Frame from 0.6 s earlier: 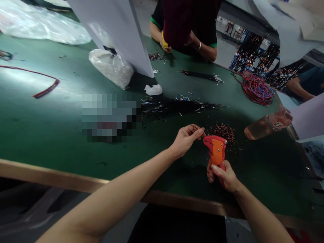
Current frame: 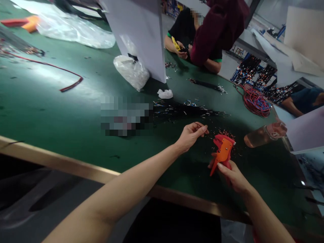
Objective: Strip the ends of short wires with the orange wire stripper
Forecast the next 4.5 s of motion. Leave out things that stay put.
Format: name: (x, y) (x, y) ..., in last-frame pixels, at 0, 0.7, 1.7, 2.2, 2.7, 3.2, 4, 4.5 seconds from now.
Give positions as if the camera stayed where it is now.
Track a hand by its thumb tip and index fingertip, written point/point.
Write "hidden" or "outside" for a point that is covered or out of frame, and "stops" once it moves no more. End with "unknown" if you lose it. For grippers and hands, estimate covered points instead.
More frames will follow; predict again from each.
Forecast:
orange wire stripper: (224, 151) (224, 152) (223, 156) (206, 162) (204, 162) (203, 162) (209, 164) (209, 164)
short black wires: (202, 128) (204, 129) (201, 126) (206, 134) (206, 139) (206, 138) (215, 136) (222, 137)
left hand: (209, 127)/(206, 131) (211, 130)/(208, 136) (207, 126)/(204, 130) (211, 136)/(210, 139) (212, 140)/(208, 144) (213, 142)/(206, 142) (220, 138)/(211, 143) (229, 141)/(218, 142)
right hand: (218, 164)/(212, 157) (219, 166)/(214, 163) (221, 166)/(223, 157) (212, 156)/(214, 148) (214, 148)/(213, 155) (211, 151)/(212, 156) (260, 154)/(257, 151) (248, 141)/(260, 134)

